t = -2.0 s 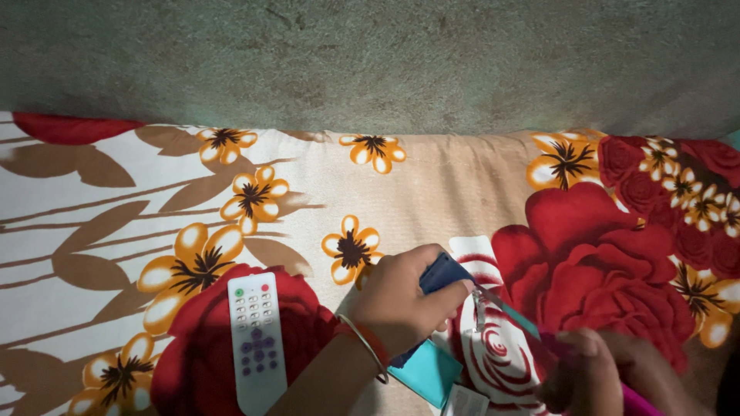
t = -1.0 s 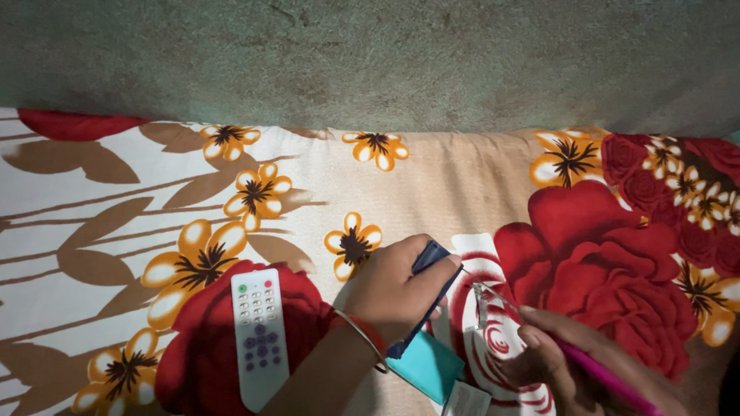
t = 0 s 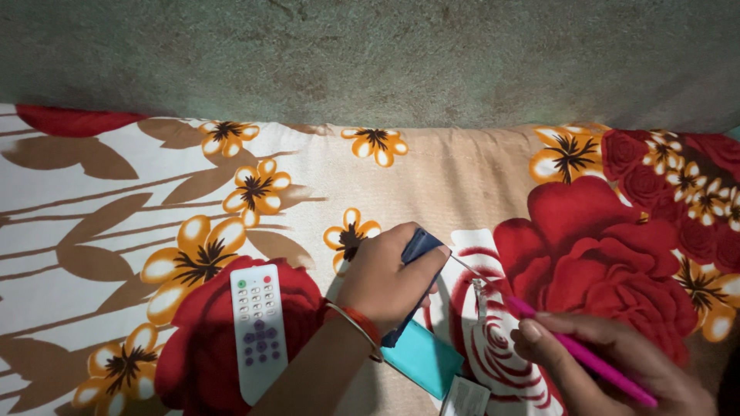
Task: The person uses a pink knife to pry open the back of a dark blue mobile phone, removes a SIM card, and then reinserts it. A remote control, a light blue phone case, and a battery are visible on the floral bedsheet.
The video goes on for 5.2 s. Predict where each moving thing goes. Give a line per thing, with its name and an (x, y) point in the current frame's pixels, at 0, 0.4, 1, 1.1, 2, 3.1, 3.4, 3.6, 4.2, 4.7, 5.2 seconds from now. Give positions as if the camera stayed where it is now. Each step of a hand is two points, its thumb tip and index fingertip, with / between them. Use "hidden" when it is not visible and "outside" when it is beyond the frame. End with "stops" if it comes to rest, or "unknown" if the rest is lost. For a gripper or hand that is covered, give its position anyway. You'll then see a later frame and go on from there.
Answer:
dark blue mobile phone: (413, 284) (417, 278) (413, 283) (411, 280) (417, 293) (441, 297) (442, 299) (441, 298) (443, 302) (440, 306) (439, 309)
pink-handled knife: (548, 328) (554, 331) (550, 326) (543, 321) (575, 319) (613, 329) (589, 332) (586, 331) (580, 333) (576, 330) (591, 332)
left hand: (446, 250)/(437, 260) (448, 257)/(426, 264) (443, 250)/(436, 259) (441, 245)/(432, 259) (452, 251)/(447, 259) (443, 258)/(469, 253) (448, 265)/(476, 257) (448, 264)/(478, 256) (454, 264)/(484, 254) (447, 269)/(472, 258) (456, 272)/(477, 259)
right hand: (543, 338)/(558, 324) (540, 320)/(556, 296) (543, 327)/(549, 313) (540, 328)/(555, 307) (564, 320)/(564, 301) (643, 325)/(634, 317) (594, 321)/(594, 321) (579, 325)/(585, 325) (572, 325)/(574, 325) (551, 326)/(562, 307) (588, 329)/(579, 309)

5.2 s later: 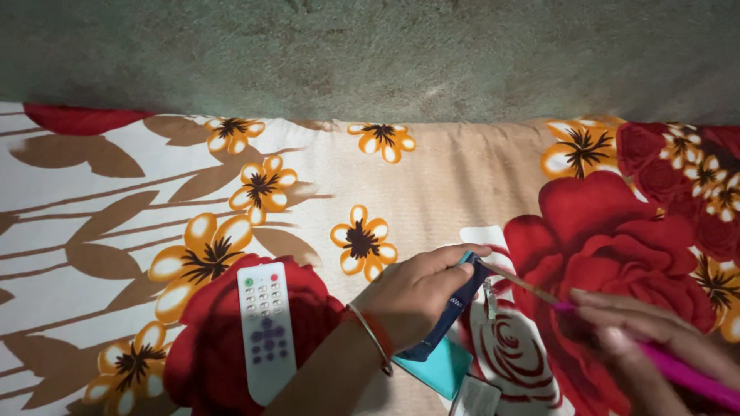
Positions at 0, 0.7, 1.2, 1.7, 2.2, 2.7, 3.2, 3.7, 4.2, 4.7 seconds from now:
dark blue mobile phone: (449, 309) (446, 309) (449, 309) (444, 309) (441, 287) (423, 252) (426, 257) (432, 262) (438, 268) (444, 280)
pink-handled knife: (607, 333) (601, 324) (590, 322) (595, 318) (602, 313) (572, 327) (573, 340) (532, 342) (532, 344) (534, 348)
left hand: (466, 270)/(488, 257) (465, 262)/(484, 254) (473, 262)/(487, 249) (464, 265)/(482, 255) (448, 248)/(469, 226) (409, 198)/(437, 184) (407, 201)/(445, 190) (415, 206)/(456, 200) (429, 213)/(469, 209) (441, 224)/(477, 228)
right hand: (604, 329)/(594, 308) (598, 349)/(593, 318) (674, 319)/(640, 315) (619, 334)/(620, 325) (631, 334)/(638, 309) (626, 326)/(614, 339) (572, 338)/(590, 330) (552, 367)/(584, 353) (562, 366)/(585, 350) (564, 372)/(579, 356)

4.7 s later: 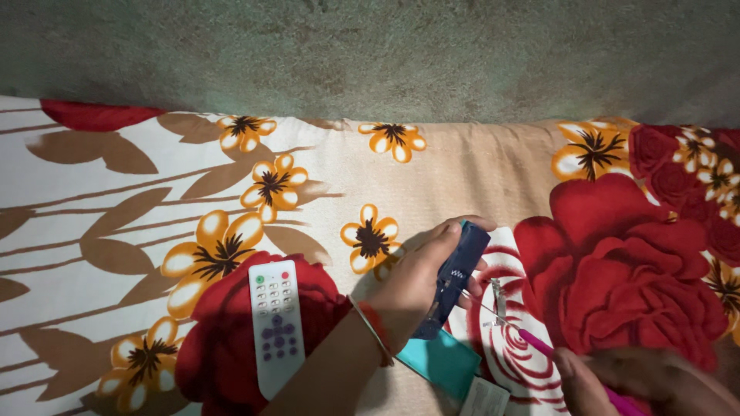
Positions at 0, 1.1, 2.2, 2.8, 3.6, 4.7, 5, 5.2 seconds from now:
dark blue mobile phone: (454, 280) (458, 286) (460, 290) (456, 289) (451, 271) (453, 269) (447, 264) (446, 264)
pink-handled knife: (543, 350) (540, 350) (550, 351) (554, 354) (633, 344) (620, 330) (618, 340) (609, 340)
left hand: (452, 224)/(487, 228) (454, 237)/(489, 242) (461, 241)/(494, 249) (456, 237)/(492, 246) (436, 214)/(479, 213) (431, 208)/(462, 216) (426, 202)/(468, 203) (424, 199)/(468, 200)
right hand: (574, 375)/(590, 359) (597, 344)/(517, 355) (582, 377)/(573, 342) (589, 380)/(548, 353) (648, 356)/(610, 345) (657, 299)/(634, 318) (655, 300)/(634, 328) (652, 302)/(620, 323)

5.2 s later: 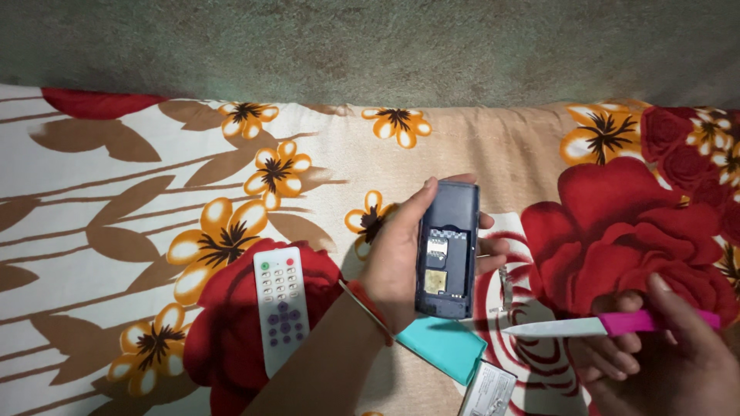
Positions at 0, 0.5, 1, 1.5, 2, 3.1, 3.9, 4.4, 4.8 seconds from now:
dark blue mobile phone: (447, 250) (450, 255) (455, 256) (452, 257) (453, 257) (455, 260) (465, 232) (447, 219) (434, 219)
pink-handled knife: (615, 325) (617, 316) (608, 322) (604, 328) (605, 331) (596, 337) (666, 356) (543, 361) (525, 351)
left hand: (425, 183)/(470, 184) (439, 188)/(481, 191) (453, 196)/(483, 212) (443, 194)/(482, 212) (447, 193)/(484, 223) (448, 196)/(484, 226) (441, 180)/(457, 193) (420, 173)/(445, 194) (414, 172)/(420, 185)
right hand: (660, 286)/(626, 308) (681, 293)/(654, 312) (718, 349)/(673, 346) (739, 361)/(710, 347) (725, 347)/(672, 329) (717, 345)/(666, 342) outside/(702, 363) (572, 403)/(585, 356) (551, 410)/(566, 366)

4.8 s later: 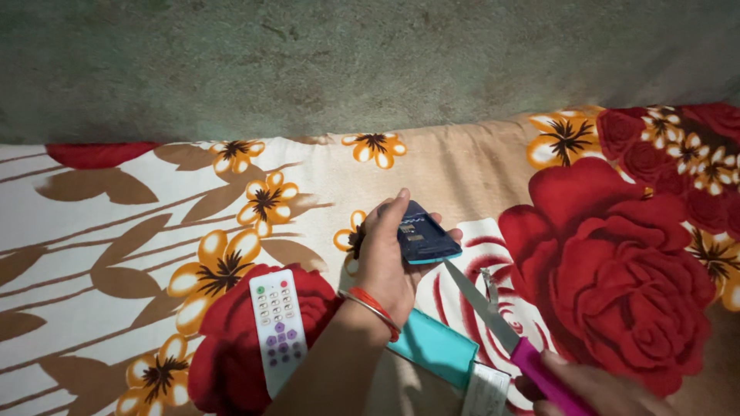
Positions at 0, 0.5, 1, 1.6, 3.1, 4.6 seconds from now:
dark blue mobile phone: (422, 233) (422, 237) (417, 235) (412, 239) (435, 241) (476, 259)
pink-handled knife: (524, 352) (521, 348) (527, 347) (506, 352) (571, 292) (554, 299)
left hand: (400, 193)/(407, 205) (407, 198)/(399, 200) (404, 198)/(396, 199) (395, 195)/(388, 201) (425, 196)/(428, 197) (477, 234)/(474, 198)
right hand: (553, 407)/(562, 363) (550, 382)/(567, 358) (564, 362)/(542, 364) (526, 407)/(526, 371) (639, 315)/(581, 286) (553, 309)/(534, 303)

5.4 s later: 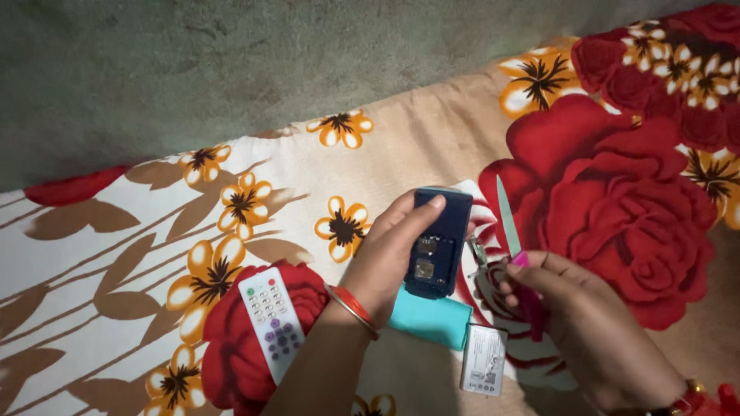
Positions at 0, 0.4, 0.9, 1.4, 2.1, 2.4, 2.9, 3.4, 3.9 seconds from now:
dark blue mobile phone: (437, 243) (447, 245) (463, 236) (439, 232) (420, 255) (426, 264) (427, 267) (433, 271) (436, 274)
pink-handled knife: (519, 259) (520, 262) (521, 261) (523, 256) (555, 265) (641, 256) (631, 268) (608, 282) (605, 286)
left hand: (434, 204)/(453, 202) (453, 217)/(467, 217) (470, 230)/(487, 212) (424, 197)/(447, 180) (428, 202)/(428, 188) (438, 211)/(441, 198) (447, 222)/(440, 198) (459, 231)/(456, 208) (464, 233)/(458, 208)
right hand: (519, 269)/(508, 278) (521, 270)/(505, 274) (520, 268)/(507, 271) (521, 264)/(508, 269) (571, 270)/(557, 221) (599, 247)/(597, 223) (607, 267)/(658, 265) (555, 266)/(604, 270) (550, 269)/(592, 263)

